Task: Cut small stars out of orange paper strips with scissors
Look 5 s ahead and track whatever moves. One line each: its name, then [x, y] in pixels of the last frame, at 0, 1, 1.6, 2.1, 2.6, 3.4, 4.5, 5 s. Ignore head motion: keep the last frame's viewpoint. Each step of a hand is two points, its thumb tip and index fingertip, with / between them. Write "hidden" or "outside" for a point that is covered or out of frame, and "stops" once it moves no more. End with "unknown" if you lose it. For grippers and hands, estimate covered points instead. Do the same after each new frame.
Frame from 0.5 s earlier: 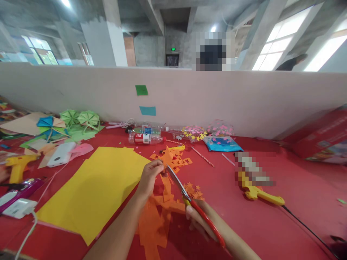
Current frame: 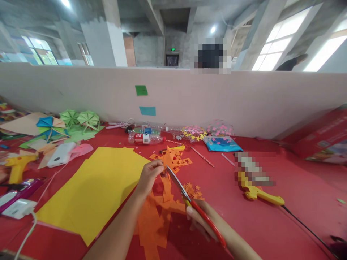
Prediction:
orange paper strip with star cutouts: [168, 158] [172, 157] [164, 172] [163, 172] [162, 173] [170, 157] stops
left hand: [164, 166]/[162, 174] [168, 167]/[169, 173] [164, 167]/[165, 172] [164, 167]/[163, 173] [164, 167]/[163, 173] [166, 167]/[165, 177] stops

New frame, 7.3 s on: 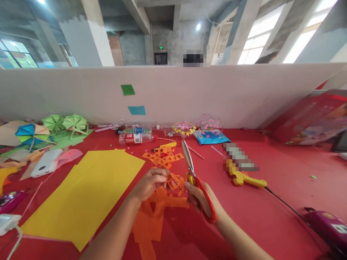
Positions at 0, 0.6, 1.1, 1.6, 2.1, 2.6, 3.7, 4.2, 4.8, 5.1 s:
red and yellow handled scissors: [195, 179] [201, 177] [210, 173] [218, 170] [206, 178] [200, 172] [203, 176] [203, 178] [183, 191] [181, 195]
orange paper strip with star cutouts: [175, 181] [185, 191] [191, 185] [196, 179] [180, 188] [169, 192] [171, 187] [167, 187] [152, 165] [140, 168]
left hand: [166, 180]/[163, 187] [181, 188]/[179, 196] [177, 176]/[176, 184] [182, 176]/[182, 181] [183, 182]/[179, 184] [180, 190]/[179, 195] [170, 176]/[172, 184] [180, 189]/[177, 193] [156, 167]/[153, 167] [151, 165]/[148, 167]
right hand: [183, 181]/[193, 197] [185, 180]/[191, 189] unknown

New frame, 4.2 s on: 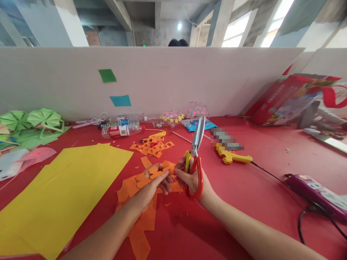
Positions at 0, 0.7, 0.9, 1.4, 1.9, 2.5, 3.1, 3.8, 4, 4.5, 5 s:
red and yellow handled scissors: [194, 157] [174, 173] [173, 178] [173, 181] [173, 178] [174, 178] [173, 178] [173, 178] [173, 178] [173, 179] [173, 182]
orange paper strip with star cutouts: [157, 172] [140, 151] [125, 155] [115, 161] [122, 158] [121, 157] [121, 157] [120, 157] [120, 156] [119, 157] [123, 161]
left hand: [171, 171]/[169, 177] [144, 153]/[140, 154] [138, 150]/[135, 153] [137, 150]/[139, 156] [143, 151]/[147, 160] [143, 152]/[147, 162] [143, 152]/[144, 160] [142, 152]/[142, 161] [142, 152]/[141, 160] [138, 152]/[141, 161] [144, 154]/[147, 165]
right hand: [174, 169]/[180, 164] [163, 185]/[182, 187] [161, 190]/[181, 190] [162, 192]/[183, 190] [163, 191]/[181, 192] [163, 187]/[183, 192] [162, 188]/[182, 193] [164, 188]/[183, 192] [164, 188]/[182, 191] [163, 189]/[180, 192] [163, 188]/[175, 201]

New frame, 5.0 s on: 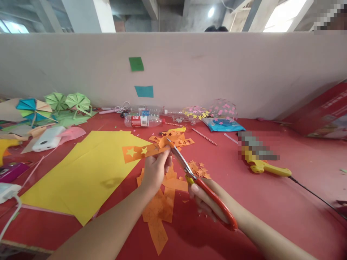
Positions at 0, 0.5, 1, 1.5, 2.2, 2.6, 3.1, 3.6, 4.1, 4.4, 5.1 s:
orange paper strip with star cutouts: [147, 150] [149, 150] [149, 150] [144, 148] [148, 143] [149, 143] [154, 142] [154, 142] [160, 140] [160, 146] [160, 144]
left hand: [169, 147]/[170, 158] [173, 147]/[169, 159] [173, 147]/[170, 160] [163, 144]/[165, 155] [162, 143]/[164, 152] [162, 143]/[160, 153] [165, 143]/[164, 153] [164, 143]/[163, 151] stops
right hand: [185, 184]/[196, 200] [186, 181]/[195, 200] [186, 180]/[194, 199] [183, 182]/[200, 196] [183, 184]/[198, 198] [186, 182]/[199, 197] [189, 180]/[198, 197] [190, 178]/[200, 197] [189, 181]/[201, 197] stops

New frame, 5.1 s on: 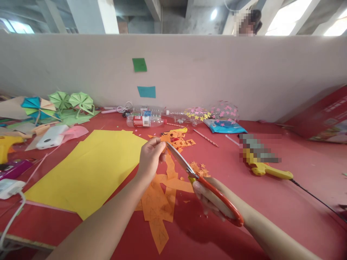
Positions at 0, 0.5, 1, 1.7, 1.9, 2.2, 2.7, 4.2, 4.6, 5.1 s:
right hand: [191, 181]/[204, 198] [190, 180]/[200, 198] [189, 180]/[197, 197] [187, 179]/[200, 196] [186, 180]/[201, 196] [186, 178]/[202, 196] [187, 180]/[200, 196] [190, 179]/[201, 198] stops

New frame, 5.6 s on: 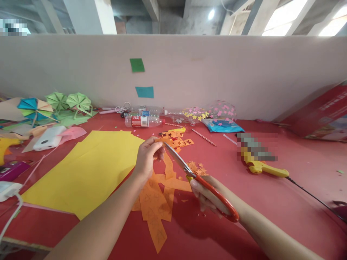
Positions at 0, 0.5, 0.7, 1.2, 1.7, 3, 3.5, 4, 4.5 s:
left hand: [162, 143]/[161, 148] [166, 145]/[166, 152] [166, 146]/[165, 153] [167, 147]/[165, 154] [166, 147]/[165, 154] [162, 144]/[165, 146] [164, 146]/[164, 150] [167, 143]/[166, 146] [168, 144]/[170, 152]

